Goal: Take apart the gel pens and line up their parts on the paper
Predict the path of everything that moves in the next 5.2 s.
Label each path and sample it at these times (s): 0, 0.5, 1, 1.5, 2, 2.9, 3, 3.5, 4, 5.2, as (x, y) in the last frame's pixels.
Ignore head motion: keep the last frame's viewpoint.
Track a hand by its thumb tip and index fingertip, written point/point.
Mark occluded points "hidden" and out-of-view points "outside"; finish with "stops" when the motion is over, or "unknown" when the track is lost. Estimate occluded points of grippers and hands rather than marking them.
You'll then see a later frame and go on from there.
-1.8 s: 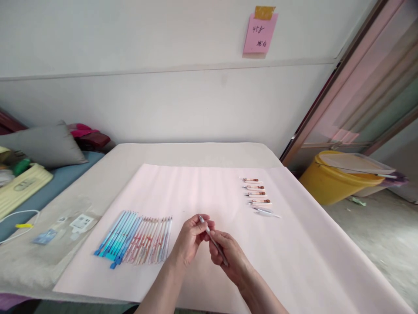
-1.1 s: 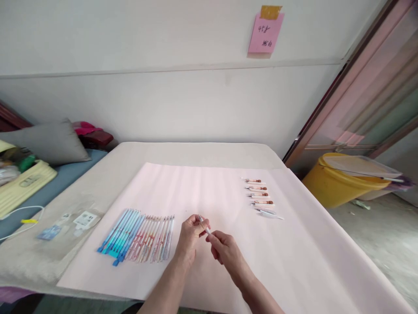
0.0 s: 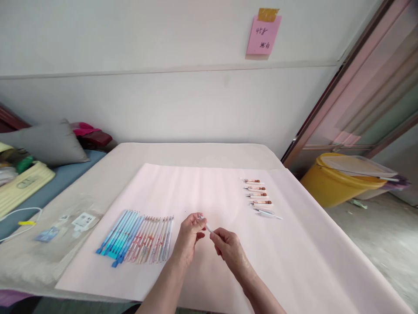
translucent white gel pen: (209, 229) (208, 229) (210, 227) (208, 229) (209, 229) (204, 228) (205, 228) (206, 228) (213, 222) (218, 237)
left hand: (205, 220)/(204, 216) (206, 221)/(203, 214) (207, 223)/(204, 214) (206, 222)/(204, 217) (208, 223)/(206, 222) (187, 211)/(185, 214) (186, 211)/(184, 214) (192, 213)/(191, 216) (185, 213)/(183, 214) (220, 236)/(220, 236)
right hand: (213, 234)/(216, 245) (213, 234)/(216, 245) (214, 232)/(217, 244) (213, 233)/(216, 245) (213, 231)/(211, 240) (212, 234)/(210, 242) (214, 234)/(210, 238) (213, 234)/(210, 241) (221, 227)/(217, 233) (221, 227)/(222, 228)

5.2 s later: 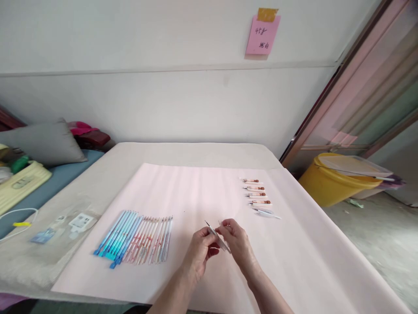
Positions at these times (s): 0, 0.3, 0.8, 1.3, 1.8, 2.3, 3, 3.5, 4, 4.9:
translucent white gel pen: (218, 237) (211, 231) (221, 235) (272, 225) (268, 224) (265, 221) (270, 224) stops
translucent white gel pen: (168, 239) (168, 239) (168, 239) (168, 239) (168, 239) (168, 239) (168, 239) (155, 242) (191, 228) (210, 234)
left hand: (219, 237)/(219, 236) (216, 233)/(217, 233) (224, 236)/(222, 234) (221, 235)/(220, 235) (219, 234)/(218, 235) (217, 233)/(217, 234) (215, 230)/(215, 231) (175, 226)/(177, 221) (187, 232)/(191, 223) (208, 220)/(205, 227)
right hand: (221, 227)/(221, 228) (215, 229)/(210, 229) (227, 241)/(219, 231) (279, 229)/(270, 222) (274, 228)/(266, 220) (273, 226)/(263, 220) (242, 229)/(237, 225) (218, 243)/(213, 243) (218, 242)/(213, 240) (210, 237)/(213, 247)

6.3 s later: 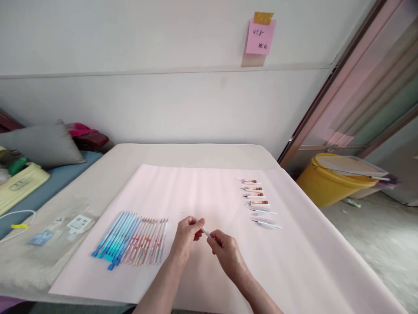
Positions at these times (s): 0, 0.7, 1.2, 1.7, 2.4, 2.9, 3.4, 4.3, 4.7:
translucent white gel pen: (207, 234) (209, 229) (208, 231) (207, 231) (211, 226) (207, 230) (201, 226) (209, 231) (208, 230)
left hand: (204, 220)/(201, 226) (208, 226)/(209, 220) (205, 221)/(204, 223) (201, 218)/(198, 223) (202, 219)/(201, 224) (209, 228)/(208, 232) (200, 221)/(199, 224) (214, 232)/(216, 234) (213, 230)/(210, 229)
right hand: (211, 238)/(211, 246) (213, 234)/(213, 243) (212, 236)/(213, 245) (213, 237)/(208, 238) (217, 232)/(212, 232) (213, 233)/(208, 240) (220, 229)/(216, 229) (214, 232)/(207, 228) (213, 233)/(207, 228)

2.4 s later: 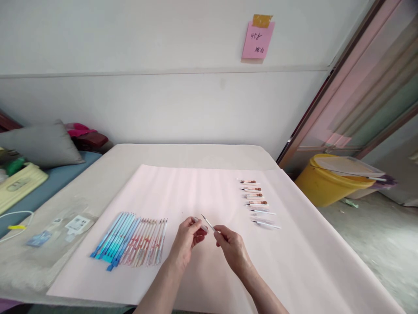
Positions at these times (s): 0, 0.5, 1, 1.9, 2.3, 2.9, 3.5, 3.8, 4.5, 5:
translucent white gel pen: (211, 227) (207, 230) (201, 227) (209, 231) (207, 230) (211, 230) (260, 242) (267, 234) (262, 232) (269, 234)
left hand: (201, 219)/(200, 224) (208, 228)/(207, 232) (200, 222)/(198, 224) (213, 232)/(215, 234) (212, 230)/(210, 229) (212, 226)/(212, 227) (221, 239)/(217, 235) (222, 240)/(218, 237) (217, 240)/(217, 237) (191, 228)/(190, 221)
right hand: (217, 232)/(212, 232) (212, 234)/(207, 240) (220, 229)/(216, 230) (214, 232)/(206, 228) (213, 233)/(206, 228) (213, 233)/(207, 226) (265, 244)/(254, 236) (275, 238)/(265, 230) (262, 236)/(254, 228) (208, 242)/(201, 237)

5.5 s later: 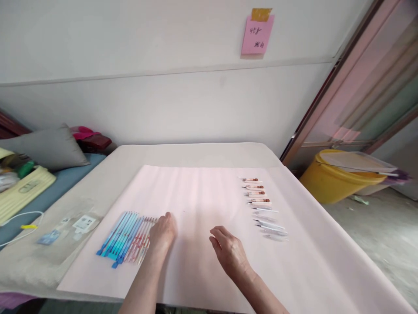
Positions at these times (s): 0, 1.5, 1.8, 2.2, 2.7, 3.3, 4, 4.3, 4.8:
translucent white gel pen: (160, 238) (205, 230) stops
left hand: (171, 225)/(172, 220) (205, 220)/(205, 218) (204, 220)/(204, 216) (204, 220)/(202, 214) (202, 221)/(200, 213) (202, 220)/(199, 213) stops
right hand: (216, 237)/(211, 236) (209, 236)/(210, 246) stops

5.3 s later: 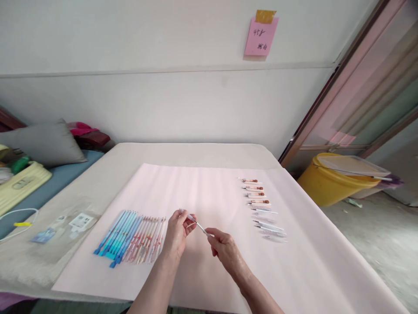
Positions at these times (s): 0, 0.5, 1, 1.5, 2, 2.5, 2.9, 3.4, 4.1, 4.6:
translucent white gel pen: (204, 230) (209, 226) (205, 229) (205, 230) (204, 228) (203, 228) (202, 228) (209, 229) (203, 226) (215, 236)
left hand: (188, 210)/(187, 214) (202, 218)/(202, 223) (184, 210)/(182, 212) (186, 210)/(185, 212) (194, 214)/(192, 218) (194, 218)/(193, 220) (189, 217)/(189, 220) (207, 224)/(206, 227) (198, 221)/(198, 224) (216, 233)/(215, 236)
right hand: (209, 236)/(203, 233) (214, 230)/(209, 225) (211, 235)/(205, 233) (212, 236)/(205, 234) (215, 239)/(208, 230) (220, 241)/(211, 230) (222, 241)/(211, 230) (218, 234)/(210, 231) (222, 232)/(216, 231) (217, 231)/(212, 227)

